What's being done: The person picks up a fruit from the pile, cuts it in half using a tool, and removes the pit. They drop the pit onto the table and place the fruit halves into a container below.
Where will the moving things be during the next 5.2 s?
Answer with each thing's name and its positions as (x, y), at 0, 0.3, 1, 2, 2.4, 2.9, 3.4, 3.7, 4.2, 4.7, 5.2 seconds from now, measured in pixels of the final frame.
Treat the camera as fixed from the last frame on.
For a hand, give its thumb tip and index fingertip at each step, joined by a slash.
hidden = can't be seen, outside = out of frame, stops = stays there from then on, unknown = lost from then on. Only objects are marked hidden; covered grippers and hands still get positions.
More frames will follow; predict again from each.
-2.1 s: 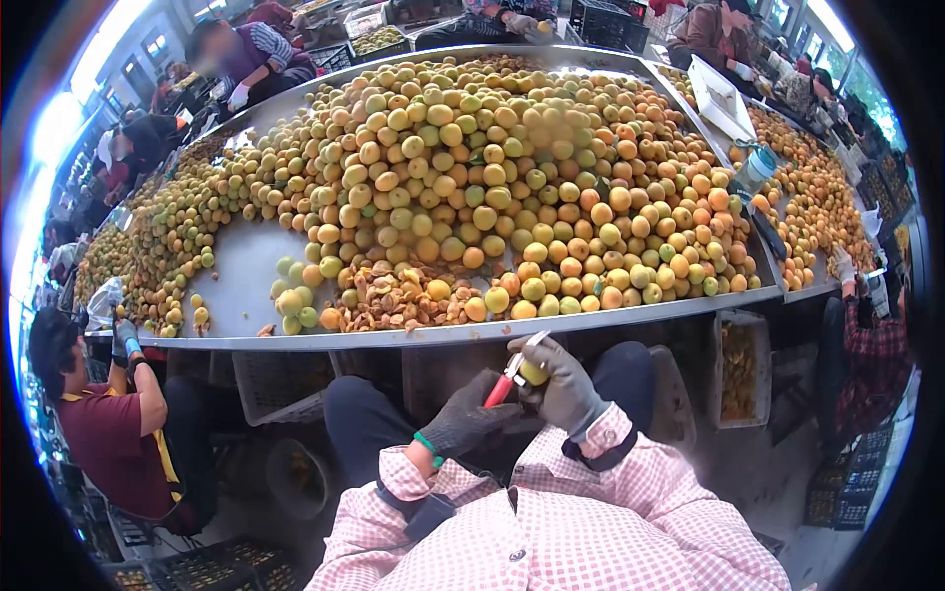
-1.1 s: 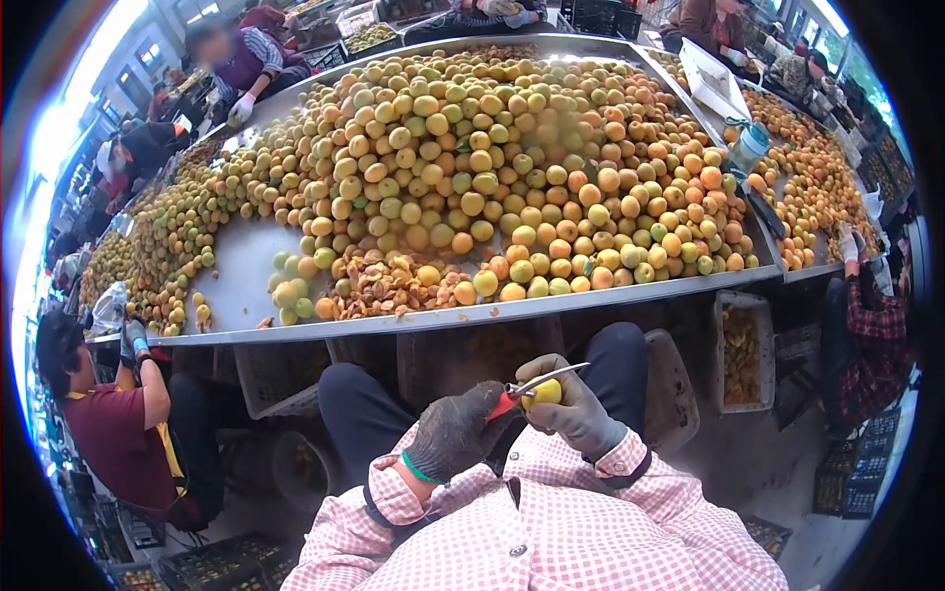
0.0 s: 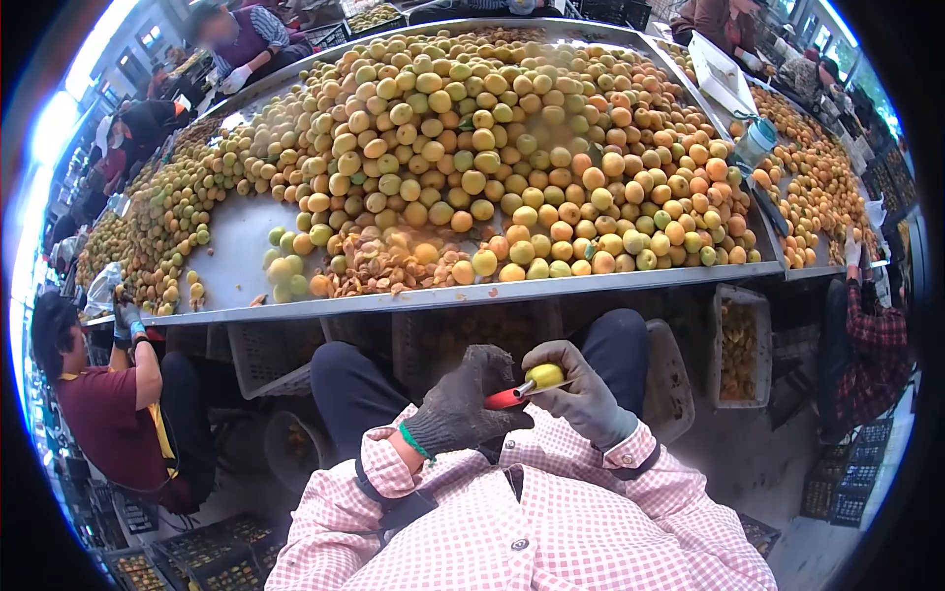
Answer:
red-handled curved pitting knife: (521, 392) (519, 392) (502, 377) (482, 397) (479, 405) (487, 409) (495, 377) (491, 379) (480, 371) (491, 382) (496, 397)
yellow-green apricot: (545, 378) (543, 380) (528, 368) (536, 378) (531, 378) (523, 385) (526, 351) (532, 347) (552, 347) (551, 362) (547, 379)
left hand: (529, 427)/(505, 365) (523, 421)/(501, 371) (517, 399)/(504, 363) (489, 410)/(491, 382) (489, 417)/(494, 392) (500, 415)/(503, 393) (515, 394)/(511, 367) (502, 388)/(498, 367) (498, 384)/(495, 375) (505, 395)/(500, 382) (494, 408)/(503, 383)
right hand: (531, 397)/(531, 363) (530, 400)/(529, 366) (509, 381)/(513, 356) (511, 412)/(518, 366) (508, 411)/(514, 373) (505, 422)/(497, 374) (539, 366)/(508, 324) (552, 350)/(510, 325) (530, 357)/(545, 319) (525, 390)/(537, 340) (517, 413)/(529, 368)

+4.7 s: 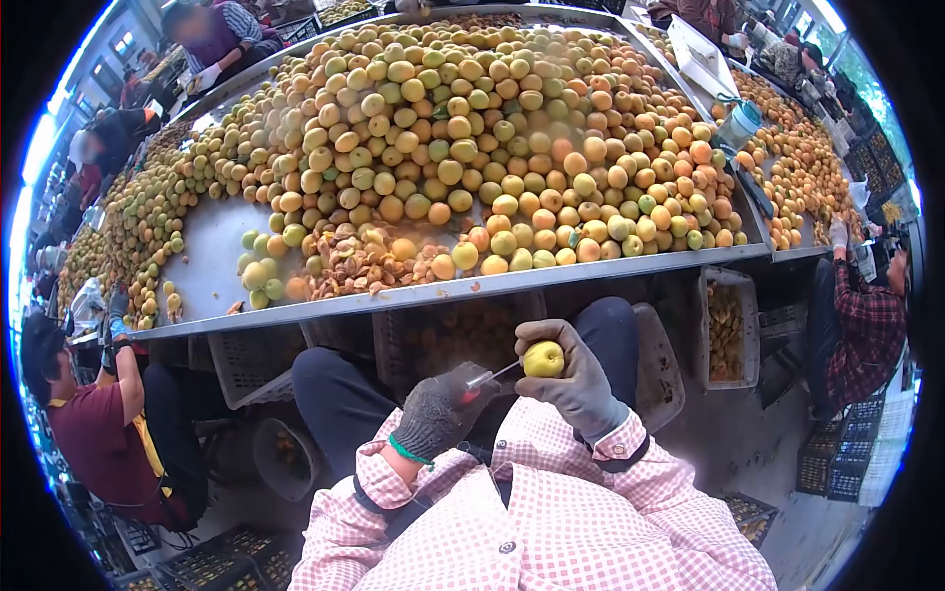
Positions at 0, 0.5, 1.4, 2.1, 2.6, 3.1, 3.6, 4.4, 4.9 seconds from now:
red-handled curved pitting knife: (480, 383) (486, 398) (493, 373) (485, 363) (474, 365) (455, 353) (485, 365) (461, 342) (494, 358)
yellow-green apricot: (542, 361) (540, 380) (539, 364) (516, 347) (503, 338) (526, 355) (512, 385) (500, 351) (499, 350)
left hand: (495, 396)/(489, 382) (484, 409)/(492, 383) (490, 381)/(499, 361) (497, 376)/(494, 358) (483, 376)/(476, 365) (489, 372)/(472, 349) (519, 410)/(489, 334) (497, 350)/(501, 327) (527, 372)/(522, 321)
right hand: (516, 391)/(526, 337) (511, 417)/(520, 369) (514, 388)/(527, 349) (554, 344)/(497, 323) (533, 318)/(495, 308) (544, 314)/(512, 335) (496, 379)/(500, 349) (519, 316)/(514, 323) (521, 328)/(521, 321)

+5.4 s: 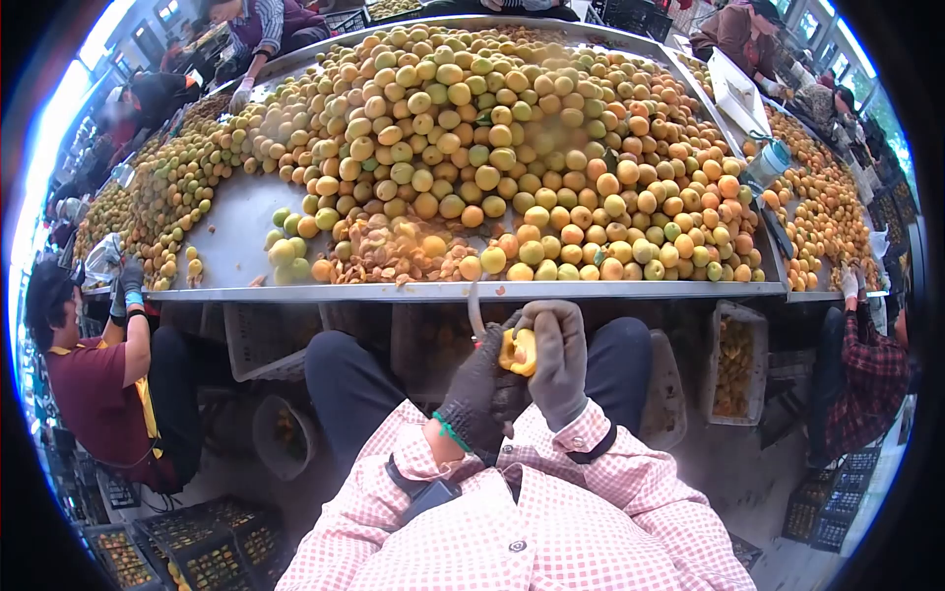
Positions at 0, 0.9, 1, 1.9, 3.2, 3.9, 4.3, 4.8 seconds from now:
red-handled curved pitting knife: (480, 335) (452, 323) (432, 318) (418, 321) (371, 311) (369, 336) (368, 336) (396, 332)
yellow-green apricot: (518, 352) (500, 412) (504, 413) (504, 402) (511, 360) (513, 346) hidden hidden
yellow-orange apricot: (472, 216) (472, 216) (472, 216) (472, 216) (472, 216) (472, 216) (472, 216) (447, 208)
left hand: (494, 331)/(526, 333) (463, 346)/(476, 332) (440, 315)/(461, 312) (445, 321)/(478, 313) (384, 300)/(403, 309) (378, 323)/(392, 332) (383, 324)/(395, 338) (419, 326)/(431, 335)
right hand: (546, 317)/(532, 314) (497, 385)/(476, 400) (499, 388)/(480, 395) (489, 417)/(487, 388) (524, 333)/(505, 335) (522, 349)/(523, 337) (435, 318)/(428, 313) (448, 219)/(442, 186)

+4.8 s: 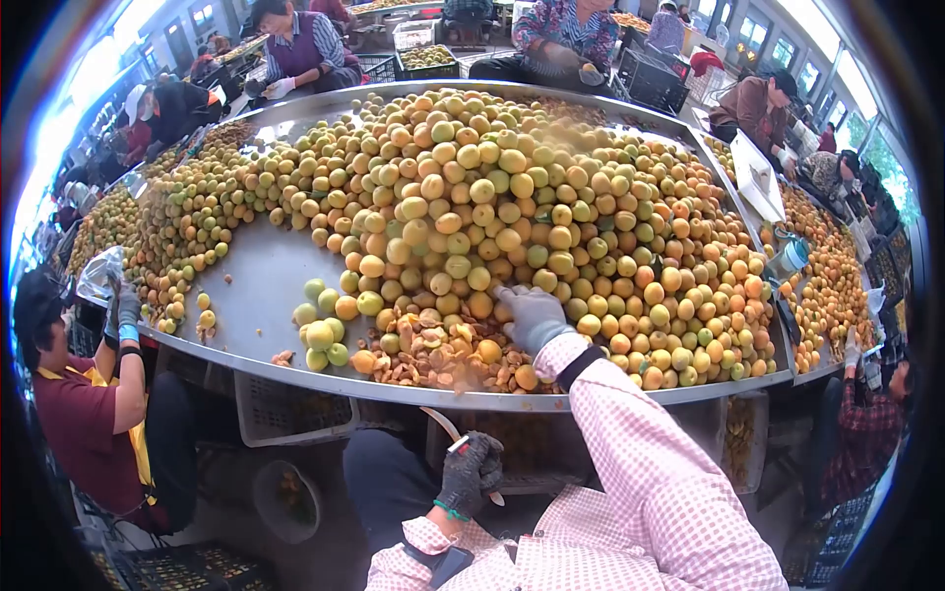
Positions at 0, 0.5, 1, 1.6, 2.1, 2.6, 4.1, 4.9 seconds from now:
red-handled curved pitting knife: (459, 443) (485, 431) (551, 464) (575, 485) (573, 485) (556, 441) (597, 481) (563, 472)
yellow-orange apricot: (503, 310) (568, 376) (586, 448) (596, 493) (591, 490) (612, 463) (637, 468) (627, 445)
left hand: (484, 439)/(495, 448) (511, 434)/(510, 434) (563, 488)/(564, 473) (561, 503)/(562, 485) (563, 506)/(560, 491) (574, 466)/(568, 453) (599, 498)/(590, 471) (561, 489)/(554, 468)
right hand: (508, 325)/(503, 289) (586, 353)/(559, 363) (615, 428)/(588, 427) (584, 515)/(591, 484) (578, 506)/(587, 481) (608, 480)/(607, 452) (642, 496)/(626, 452) (640, 451)/(621, 425)

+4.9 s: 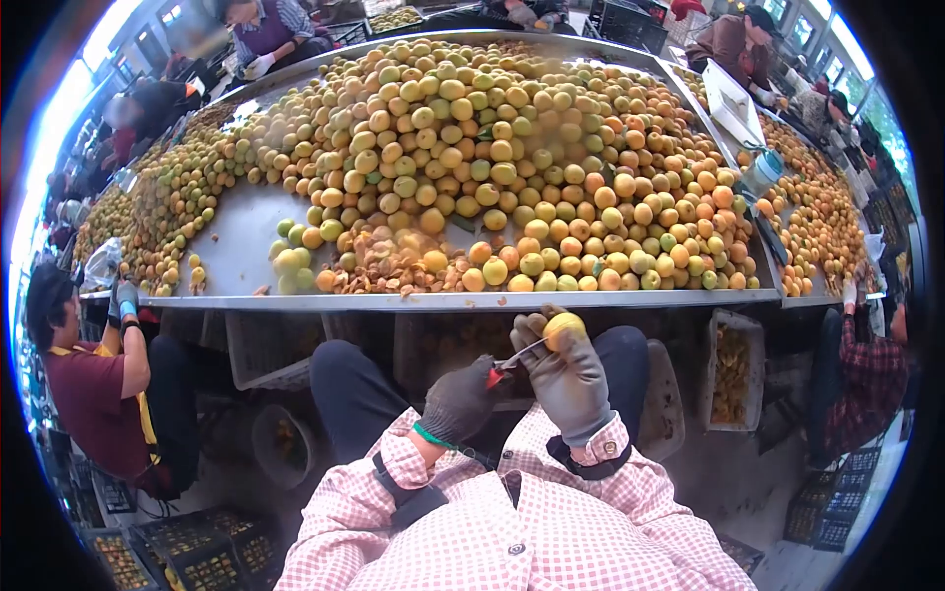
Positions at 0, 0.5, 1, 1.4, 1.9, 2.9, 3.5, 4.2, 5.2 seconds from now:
red-handled curved pitting knife: (503, 368) (495, 369) (502, 375) (509, 382) (504, 396) (515, 379) (465, 363) (514, 357) (457, 310)
yellow-orange apricot: (564, 332) (566, 350) (572, 373) (570, 372) (566, 379) (561, 356) (554, 355) (521, 381) (528, 370)
left hand: (504, 386)/(494, 363) (511, 394)/(503, 383) (518, 398)/(511, 379) (519, 399)/(513, 380) (498, 408)/(510, 386) (517, 391)/(511, 375) (492, 388)/(489, 373) (540, 399)/(525, 344) (474, 327)/(460, 300)
right hand: (568, 331)/(549, 306) (564, 366)/(564, 319) (541, 394)/(555, 335) (544, 393)/(555, 348) (543, 405)/(551, 362) (590, 358)/(540, 335) (577, 335)/(545, 338) (510, 368)/(514, 354) (535, 353)/(525, 350)

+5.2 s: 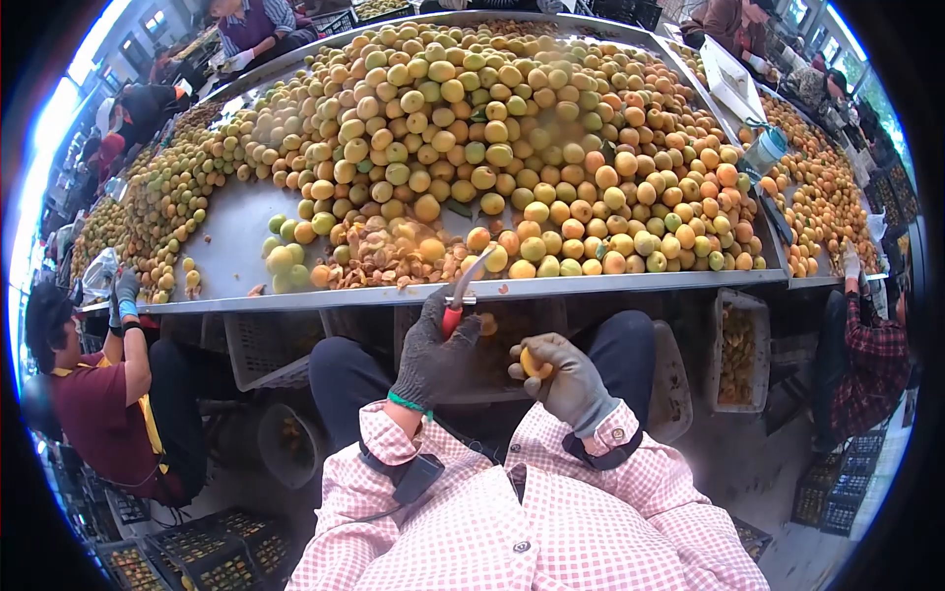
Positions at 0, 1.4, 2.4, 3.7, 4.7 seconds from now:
red-handled curved pitting knife: (456, 303) (430, 336) (451, 347) (462, 333) (379, 306)
yellow-orange apricot: (533, 362) (514, 407) (526, 412) (521, 414) (511, 369)
left hand: (475, 320)/(459, 292) (476, 334)/(493, 338) (495, 348)/(513, 357) (501, 326)/(518, 337) (412, 291)/(424, 300)
right hand: (540, 344)/(529, 341) (489, 421)/(498, 396) (498, 424)/(513, 393) (537, 368)/(518, 392) (517, 329)/(498, 348)

